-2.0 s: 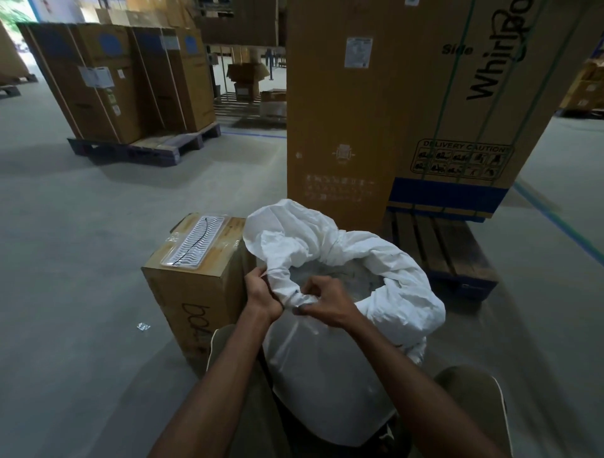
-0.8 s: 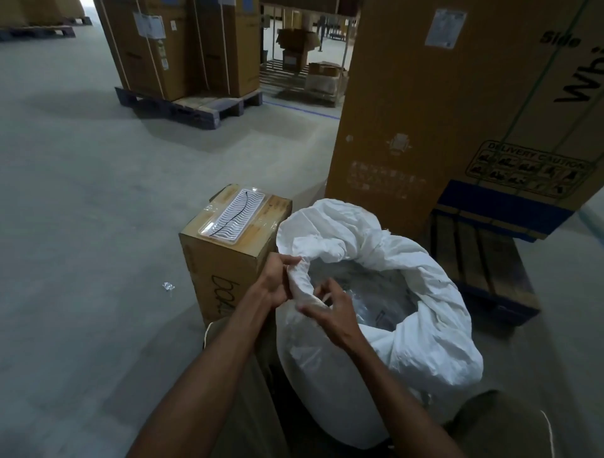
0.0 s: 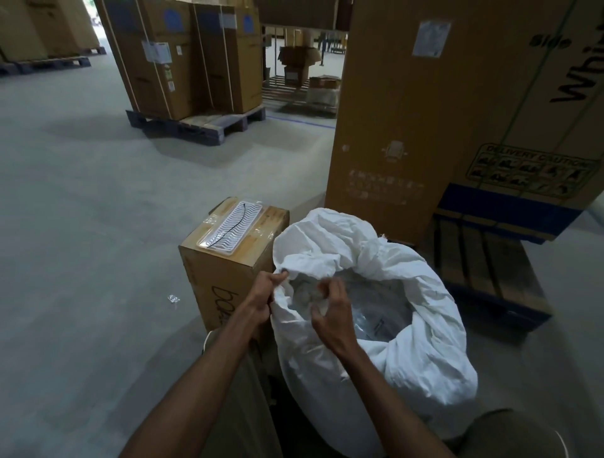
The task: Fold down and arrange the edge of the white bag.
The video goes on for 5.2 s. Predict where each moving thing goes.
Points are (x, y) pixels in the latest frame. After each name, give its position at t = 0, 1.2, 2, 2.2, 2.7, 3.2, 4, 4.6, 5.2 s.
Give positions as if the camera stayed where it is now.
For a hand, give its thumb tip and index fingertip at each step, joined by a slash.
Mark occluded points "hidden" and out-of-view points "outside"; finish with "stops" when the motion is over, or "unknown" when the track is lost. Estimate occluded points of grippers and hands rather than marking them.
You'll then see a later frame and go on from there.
white woven sack with plastic wrappers: (370, 326) (356, 320) (360, 308) (358, 305) (361, 321) (360, 322) stops
left hand: (293, 276)/(297, 277) (294, 275)/(285, 275) (304, 265)/(300, 230) (318, 262)/(310, 240) (319, 266)/(315, 234) (321, 269)/(311, 256) (338, 262)/(341, 232) (344, 267)/(349, 237) (350, 262)/(359, 237)
right hand: (310, 307)/(315, 289) (307, 273)/(303, 253) (326, 263)/(321, 244) (325, 254)/(319, 240) (333, 271)/(330, 249) (335, 261)/(334, 245) (354, 258)/(354, 242) (361, 260)/(362, 251) (369, 270)/(376, 259)

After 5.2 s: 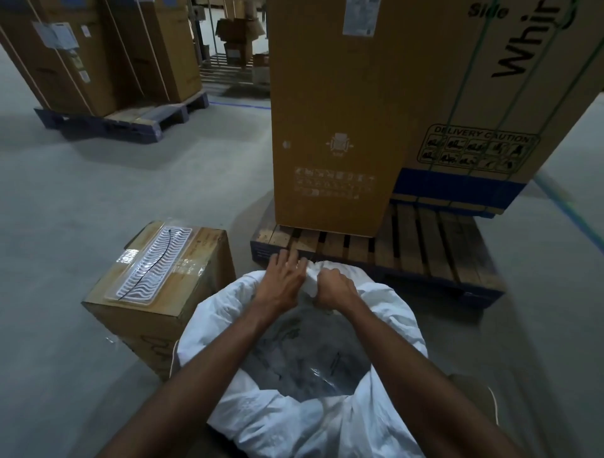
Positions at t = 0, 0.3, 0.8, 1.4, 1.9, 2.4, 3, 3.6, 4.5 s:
left hand: (292, 293)/(300, 262) (315, 295)/(307, 281) (309, 302)/(317, 272) (325, 320)/(336, 280) (329, 315)/(328, 289) (345, 296)/(349, 284) (365, 310)/(363, 299) (373, 309)/(378, 309) (401, 295)/(382, 298)
right hand: (314, 301)/(321, 285) (319, 308)/(324, 273) (334, 322)/(341, 299) (348, 321)/(354, 300) (365, 329)/(371, 318) (357, 331)/(381, 292) (364, 329)/(379, 320) (378, 321)/(379, 323) (420, 325)/(409, 333)

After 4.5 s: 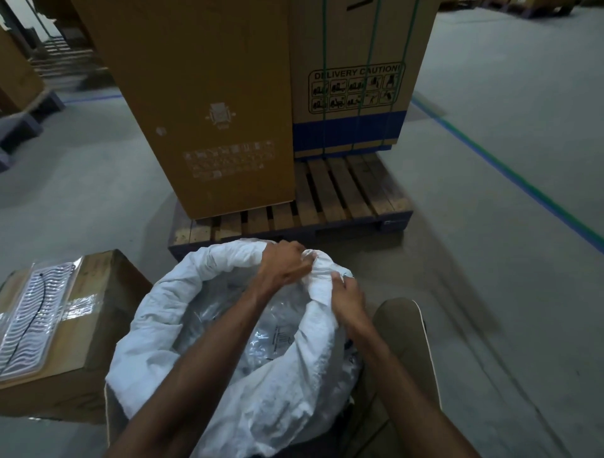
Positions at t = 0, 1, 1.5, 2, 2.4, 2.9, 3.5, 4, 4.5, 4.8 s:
white woven sack with plastic wrappers: (241, 348) (245, 338) (244, 338) (249, 337) (248, 335) (244, 336) (248, 334) (248, 336) (253, 331) (252, 331)
left hand: (313, 250)/(298, 259) (337, 273)/(325, 267) (340, 269)/(325, 255) (313, 329)/(310, 321) (320, 350)/(317, 327) (320, 359)/(297, 319) (297, 361)/(305, 364) (275, 399)/(279, 368) (278, 380)/(281, 367) (247, 386)/(228, 377)
right hand: (335, 271)/(331, 281) (351, 278)/(328, 290) (345, 282)/(333, 291) (347, 283)/(328, 300) (338, 316)/(326, 318) (333, 332)/(323, 327) (338, 316)/(324, 340) (319, 332)/(305, 333) (291, 349)/(290, 361) (300, 354)/(285, 359)

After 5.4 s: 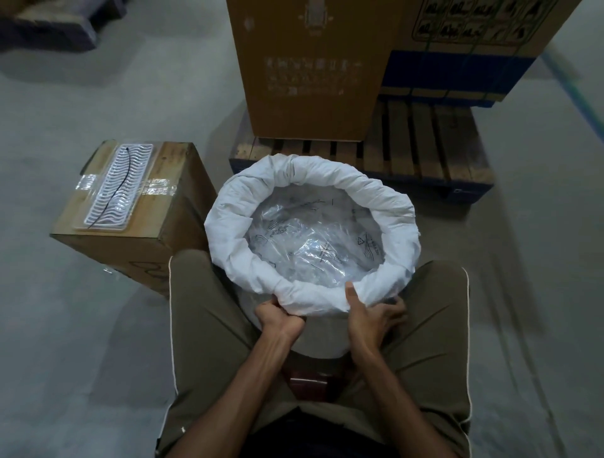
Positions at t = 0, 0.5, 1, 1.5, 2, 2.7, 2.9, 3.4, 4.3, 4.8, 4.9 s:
white woven sack with plastic wrappers: (312, 250) (309, 249) (309, 251) (309, 256) (309, 257) (308, 294) (309, 299) (315, 279) (310, 262) (315, 249) (317, 245)
left hand: (279, 292)/(292, 279) (266, 280)/(277, 276) (264, 292)/(248, 287) (273, 311)/(281, 304) (314, 337)/(317, 301) (333, 351)/(326, 337) (334, 351)/(323, 347) (385, 278)/(413, 269) (379, 228)/(383, 225) (381, 216)/(387, 209) (358, 226)/(379, 202)
right hand: (341, 283)/(383, 299) (307, 320)/(308, 296) (319, 309)/(318, 293) (322, 331)/(314, 302) (350, 316)/(341, 309) (364, 306)/(366, 309) (375, 311)/(370, 314) (405, 294)/(375, 285) (393, 259)/(405, 253) (375, 232)/(381, 224) (383, 232)/(385, 226)

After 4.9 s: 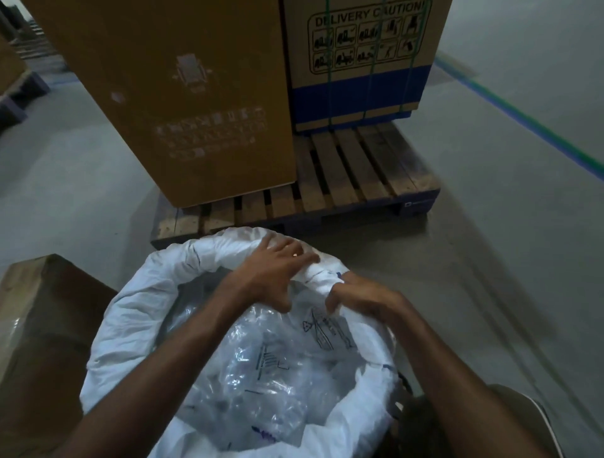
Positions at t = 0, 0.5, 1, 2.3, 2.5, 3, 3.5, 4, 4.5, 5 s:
white woven sack with plastic wrappers: (243, 351) (242, 348) (247, 349) (252, 354) (258, 359) (242, 365) (238, 363) (235, 369) (235, 367) (243, 364)
left hand: (294, 303)/(314, 260) (287, 285)/(293, 251) (273, 267)/(265, 263) (240, 273)/(224, 262) (221, 287)/(221, 271) (179, 300)/(166, 294) (154, 350)/(99, 328) (152, 364)/(136, 339) (125, 392)/(129, 376) (125, 412)/(123, 415)
right hand: (325, 307)/(330, 290) (302, 278)/(314, 264) (289, 280)/(287, 237) (270, 278)/(267, 242) (260, 282)/(251, 252) (228, 283)/(225, 232) (185, 295)/(181, 274) (145, 332)/(127, 321) (160, 359)/(104, 362) (147, 378)/(91, 378)

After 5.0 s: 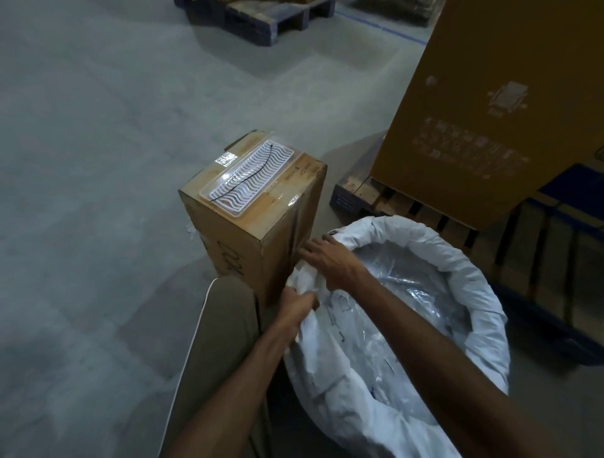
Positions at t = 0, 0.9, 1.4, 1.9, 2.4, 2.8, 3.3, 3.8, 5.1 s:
white woven sack with plastic wrappers: (396, 338) (388, 373) (383, 374) (389, 372) (389, 368) (389, 361) (387, 362) (391, 367) (397, 359)
left hand: (315, 295)/(302, 291) (284, 331)/(294, 334) (290, 341)/(297, 345) (308, 398)/(306, 341) (306, 382)/(321, 386) (335, 439)/(340, 409) (336, 423)/(345, 406) (362, 442)/(366, 429) outside/(436, 429)
right hand: (328, 285)/(303, 256) (294, 380)/(310, 361) (292, 414)/(297, 378) (335, 426)/(325, 412) (365, 439)/(362, 407) outside/(347, 419) (400, 454)/(389, 432) outside/(412, 445) (477, 445)/(465, 438)

